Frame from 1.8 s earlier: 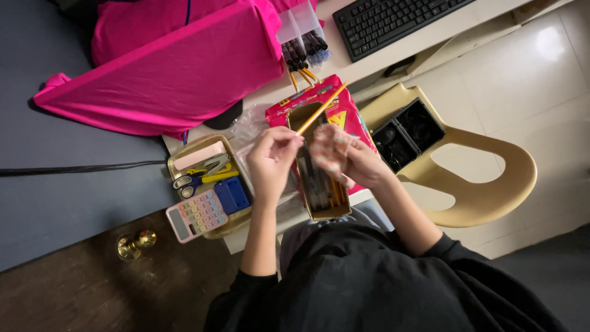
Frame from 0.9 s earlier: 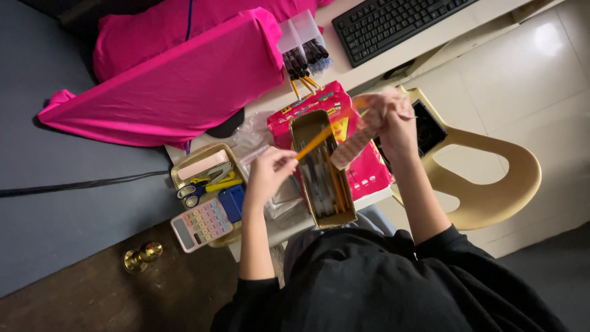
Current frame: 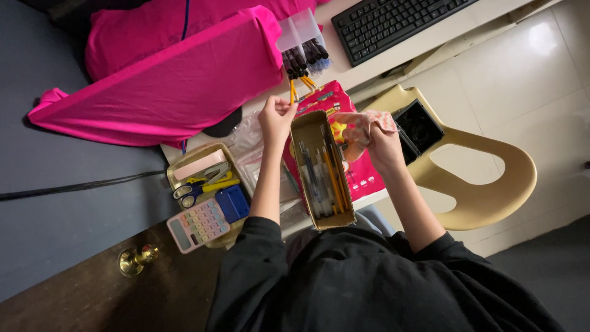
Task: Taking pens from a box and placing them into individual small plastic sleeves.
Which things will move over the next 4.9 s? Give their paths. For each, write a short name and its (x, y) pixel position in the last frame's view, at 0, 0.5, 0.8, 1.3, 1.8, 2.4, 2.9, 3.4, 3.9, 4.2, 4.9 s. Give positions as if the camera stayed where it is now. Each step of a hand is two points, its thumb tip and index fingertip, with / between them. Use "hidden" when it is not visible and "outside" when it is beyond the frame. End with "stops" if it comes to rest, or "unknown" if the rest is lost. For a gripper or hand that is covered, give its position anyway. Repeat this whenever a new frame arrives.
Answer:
pink patterned cloth: (363, 129) (365, 130) (361, 133) (353, 149) (335, 144) (374, 109) (344, 131) stops
yellow pencil: hidden hidden hidden (324, 163) (363, 118) (300, 110) (291, 80) hidden hidden hidden hidden
bunch of yellow pencils: (307, 83) (307, 83) (307, 83) (307, 83) (307, 83) (307, 83) (307, 83) (299, 69) (299, 69) (299, 70) (301, 73)
left hand: (294, 102)/(286, 104) (324, 128)/(323, 125) (320, 157)/(321, 151) (321, 151)/(315, 146) (325, 161)/(320, 159) (280, 139)/(275, 139) (293, 99)/(290, 98) (305, 91)/(292, 76) stops
right hand: (369, 121)/(366, 115) (370, 130)/(366, 115) (365, 132)/(363, 117) (356, 135)/(348, 134) (335, 156)/(327, 144) (369, 111)/(367, 97) (344, 116)/(348, 115) (307, 86)/(310, 71) (305, 83)/(307, 67) stops

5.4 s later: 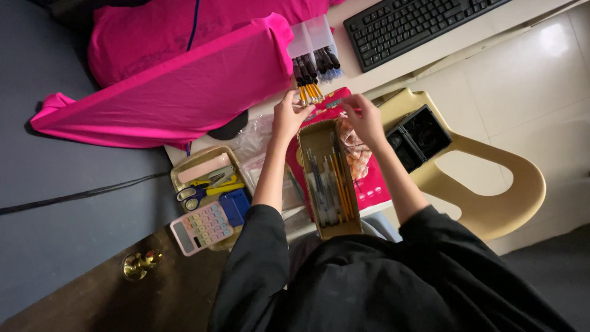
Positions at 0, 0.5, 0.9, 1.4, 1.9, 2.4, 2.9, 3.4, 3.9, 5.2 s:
pink patterned cloth: (355, 150) (351, 152) (355, 159) (360, 183) (335, 181) (363, 155) (356, 130) (353, 130) (356, 133) (354, 163)
yellow pencil: hidden hidden hidden (341, 202) (367, 148) (349, 158) (304, 132) (301, 108) hidden hidden
left hand: (313, 106)/(300, 90) (335, 156)/(334, 159) (324, 173)/(327, 165) (335, 186)/(332, 181) (340, 205)/(334, 201) (315, 192)/(315, 184) (286, 159)/(285, 154) (299, 123)/(296, 121) (325, 115)/(322, 111) (340, 171)/(334, 166)
right hand: (344, 106)/(343, 99) (349, 153)/(351, 145) (371, 155)/(367, 157) (360, 186)/(350, 172) (339, 180)/(332, 181) (382, 123)/(373, 119) (367, 120)/(361, 119) (361, 125)/(354, 122) (365, 133)/(354, 132) (350, 169)/(343, 156)

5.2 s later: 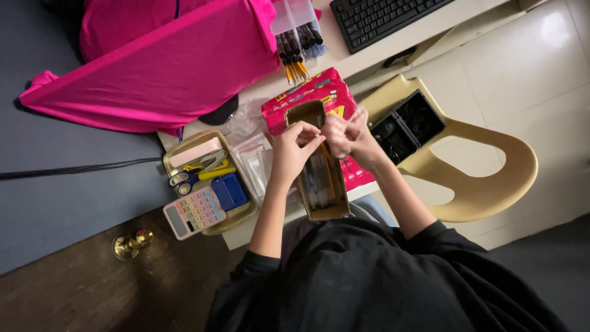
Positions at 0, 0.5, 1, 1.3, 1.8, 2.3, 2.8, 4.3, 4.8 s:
pink patterned cloth: (338, 135) (314, 138) (340, 124) (342, 124) (343, 126) (349, 122) (354, 124) (340, 125) (342, 125)
yellow pencil: (325, 148) (295, 136) (267, 94) (286, 85) (289, 70) hidden hidden hidden hidden
yellow pencil: hidden hidden hidden hidden hidden hidden hidden (285, 85) (289, 66)
left hand: (322, 139)/(316, 134) (279, 126)/(274, 123) (248, 115)/(246, 117) (286, 110)/(280, 109) (295, 84)/(293, 75) (320, 139)/(320, 138) (318, 142)/(319, 134) (276, 100)/(272, 97) (301, 85)/(297, 77)
right hand: (334, 139)/(327, 127) (309, 146)/(304, 132) (347, 110)/(342, 104) (347, 113)/(343, 106) (352, 112)/(346, 105) (363, 110)/(354, 99) (367, 115)/(360, 103) (349, 111)/(346, 107) (350, 112)/(347, 105)

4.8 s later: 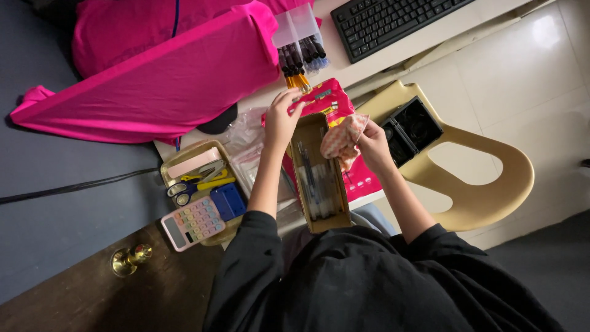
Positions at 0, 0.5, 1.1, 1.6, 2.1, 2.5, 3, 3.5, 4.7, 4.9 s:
pink patterned cloth: (343, 140) (350, 134) (353, 137) (328, 152) (332, 142) (344, 139) (343, 138) (342, 139) (354, 128) (367, 122)
yellow pencil: hidden hidden hidden (328, 181) (287, 128) (293, 90) (295, 78) hidden hidden hidden
left hand: (303, 102)/(298, 93) (318, 141)/(317, 142) (325, 159)/(322, 151) (316, 152)/(314, 144) (256, 129)/(253, 123) (297, 113)/(294, 106) (302, 92)/(302, 87) (300, 97)/(310, 86) (317, 119)/(319, 115) (318, 144)/(317, 139)
right hand: (351, 127)/(348, 121) (369, 123)/(362, 116) (382, 125)/(374, 116) (319, 156)/(313, 150) (332, 132)/(325, 138) (351, 124)/(345, 119) (350, 123)/(343, 120) (350, 124)/(344, 120) (380, 116)/(371, 106) (394, 114)/(380, 103)

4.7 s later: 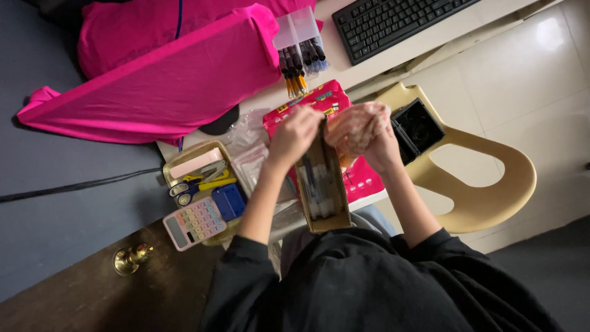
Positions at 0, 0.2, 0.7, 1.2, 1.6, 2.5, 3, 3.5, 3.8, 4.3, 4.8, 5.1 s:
pink patterned cloth: (355, 129) (367, 123) (369, 147) (361, 154) (353, 157) (335, 171) (325, 172) (343, 160) (348, 154) (349, 150) (349, 150) (348, 144)
translucent white pen: hidden hidden hidden hidden hidden (328, 173) (320, 159) (312, 140) (309, 112) (313, 87) hidden hidden
left hand: (318, 120)/(320, 116) (319, 146)/(318, 140) (317, 155)/(321, 146) (317, 180)/(320, 177) (333, 195)/(329, 187) (330, 175)/(329, 159) (318, 165)/(316, 155) (290, 135)/(285, 126) (314, 129)/(312, 123) (318, 105)/(320, 99) (316, 100)/(320, 92) (310, 117)/(310, 110)
right hand: (381, 117)/(372, 107) (395, 115)/(381, 104) (392, 135)/(379, 125) (375, 145)/(366, 135) (367, 148)/(355, 141) (336, 168)/(327, 161) (324, 160)/(318, 167) (345, 139)/(338, 144) (356, 132)/(346, 135) (354, 131)/(344, 131) (355, 130)/(345, 131) (357, 128)/(343, 128)

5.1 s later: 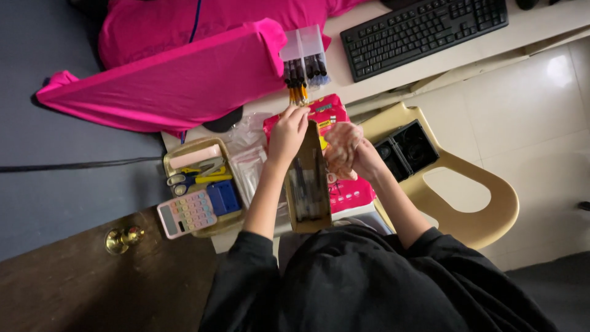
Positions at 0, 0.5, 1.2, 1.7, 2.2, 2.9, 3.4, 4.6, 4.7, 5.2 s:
pink patterned cloth: (342, 148) (338, 155) (327, 159) (312, 164) (317, 161) (337, 156) (335, 156) (342, 147) (340, 148) (317, 162)
translucent white pen: hidden hidden (313, 180) (307, 156) (296, 138) (307, 97) (312, 86) hidden hidden hidden
translucent white pen: hidden hidden hidden hidden hidden hidden hidden hidden (313, 173) (308, 155)
left hand: (307, 116)/(308, 110) (305, 172)/(306, 172) (313, 175)/(311, 170) (301, 153)/(303, 148) (289, 132)/(288, 128) (310, 112)/(309, 106) (313, 98)/(315, 93) (316, 169)/(311, 158) (313, 162)/(310, 156) (302, 153)/(302, 149)
right hand: (353, 132)/(339, 131) (350, 137)/(331, 142) (337, 146)/(328, 166) (310, 150)/(309, 168) (317, 149)/(310, 156) (349, 131)/(339, 135) (345, 130)/(335, 138) (357, 132)/(339, 132) (354, 133)/(340, 134) (312, 151)/(306, 163)

